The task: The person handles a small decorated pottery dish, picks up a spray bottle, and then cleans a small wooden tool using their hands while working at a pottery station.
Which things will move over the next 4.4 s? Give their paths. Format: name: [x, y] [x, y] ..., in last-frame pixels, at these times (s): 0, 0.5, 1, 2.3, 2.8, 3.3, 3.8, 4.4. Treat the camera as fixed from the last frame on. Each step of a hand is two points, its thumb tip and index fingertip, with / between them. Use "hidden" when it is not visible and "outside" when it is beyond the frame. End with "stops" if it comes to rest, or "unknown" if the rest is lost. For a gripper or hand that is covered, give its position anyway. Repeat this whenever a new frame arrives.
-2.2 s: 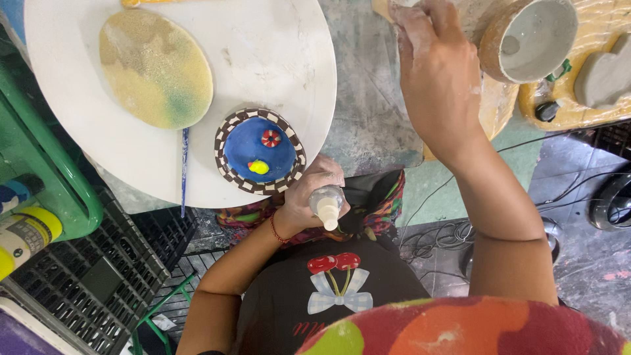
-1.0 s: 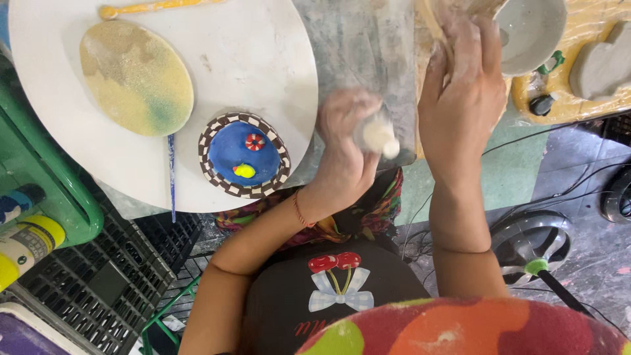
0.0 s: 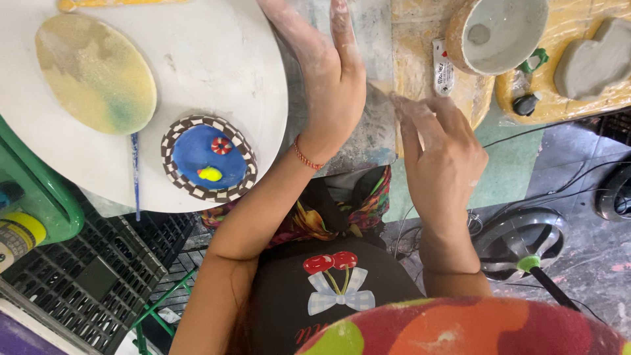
clear spray bottle with white nozzle: [310, 67] [288, 23] [288, 23] [288, 23] hidden hidden hidden hidden
small wooden pottery tool: [388, 93] [378, 88] [363, 47] [359, 38] [397, 128] [382, 108] [373, 48] [380, 44]
left hand: [346, 10]/outside [345, 97]/[282, 69] [334, 112]/[324, 106] [336, 119]/[329, 107] [336, 113]/[327, 104] [338, 116]/[329, 104] stops
right hand: [404, 117]/[405, 106] [406, 111]/[398, 101] [397, 75]/[382, 59] [391, 70]/[385, 56] [409, 143]/[410, 126] [386, 129]/[391, 114] [385, 71]/[384, 51] [389, 65]/[391, 49]

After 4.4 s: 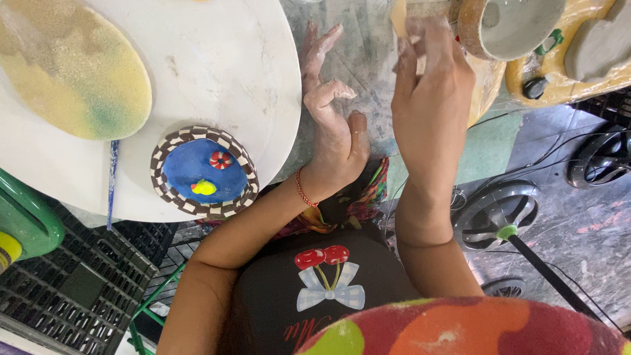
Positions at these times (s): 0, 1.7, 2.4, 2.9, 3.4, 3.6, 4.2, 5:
small wooden pottery tool: [399, 22] hidden hidden hidden hidden [520, 16] [562, 12] hidden
left hand: [352, 106]/[345, 88] [377, 68]/[367, 41] [369, 17]/outside outside [354, 17]/outside [347, 20]/outside [337, 12]/outside [339, 13]/outside

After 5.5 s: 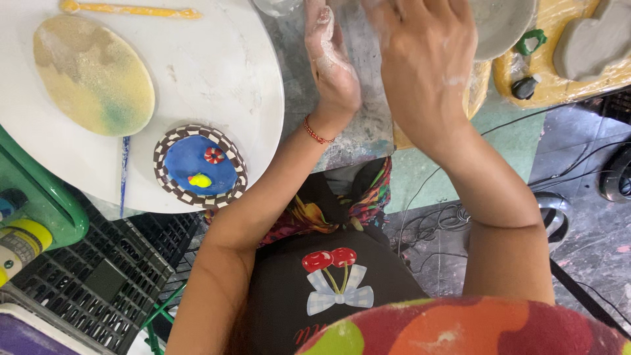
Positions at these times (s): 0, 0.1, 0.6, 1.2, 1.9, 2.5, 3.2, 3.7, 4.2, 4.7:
small wooden pottery tool: hidden hidden hidden [357, 14] [512, 35] [397, 30] hidden hidden hidden hidden
left hand: [326, 32]/outside [329, 34]/outside [331, 27]/outside [332, 27]/outside [336, 42]/[330, 10] [325, 42]/[319, 0] [324, 31]/outside [319, 28]/outside [327, 37]/[321, 1] [340, 40]/[327, 17]
right hand: [400, 30]/[378, 3] [405, 34]/[387, 8] [404, 42]/[383, 5] [379, 39]/[374, 11] [530, 81]/[529, 57] [436, 73]/[433, 49] [414, 29]/[398, 6] [403, 31]/[388, 17] [424, 14]/[412, 6] [425, 5]/[419, 7]

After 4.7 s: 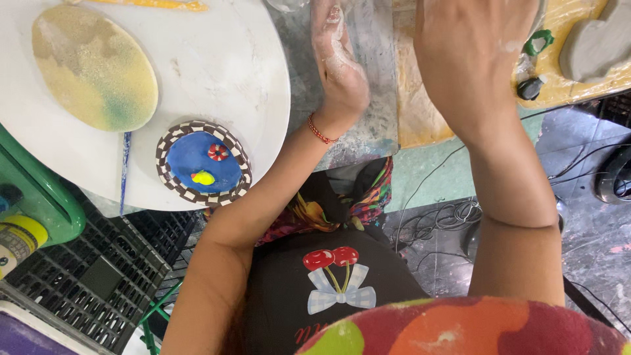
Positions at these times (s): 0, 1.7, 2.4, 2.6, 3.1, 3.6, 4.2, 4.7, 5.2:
small wooden pottery tool: hidden hidden [382, 8] [377, 15] [368, 25] [436, 45] [536, 49] [541, 52] [586, 48]
left hand: [350, 38]/[338, 15] [344, 38]/[338, 8] [344, 33]/[344, 8] [342, 37]/[342, 3] [339, 31]/[355, 2] [384, 55]/[407, 14] [437, 8]/outside outside [527, 37]/[546, 13]

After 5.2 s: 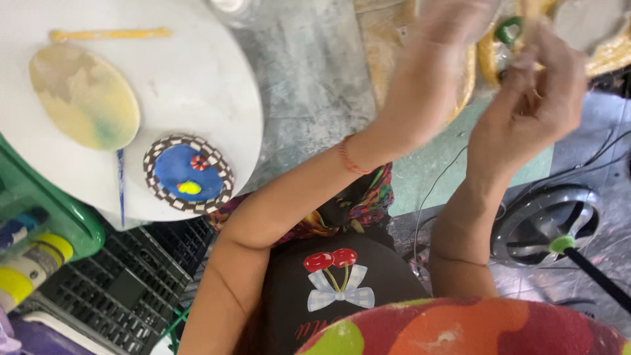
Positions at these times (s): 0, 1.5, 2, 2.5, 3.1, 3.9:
small wooden pottery tool: [530, 22] hidden hidden hidden [317, 11] hidden
left hand: [467, 20]/outside [285, 130]/[276, 88] [279, 131]/[273, 86] [278, 133]/[274, 87] [289, 134]/[292, 111] [312, 61]/[308, 45]
right hand: [531, 52]/[533, 29] [326, 40]/[313, 25] [315, 28]/[303, 13] [315, 33]/[307, 20] [338, 27]/[331, 11] [316, 12]/outside

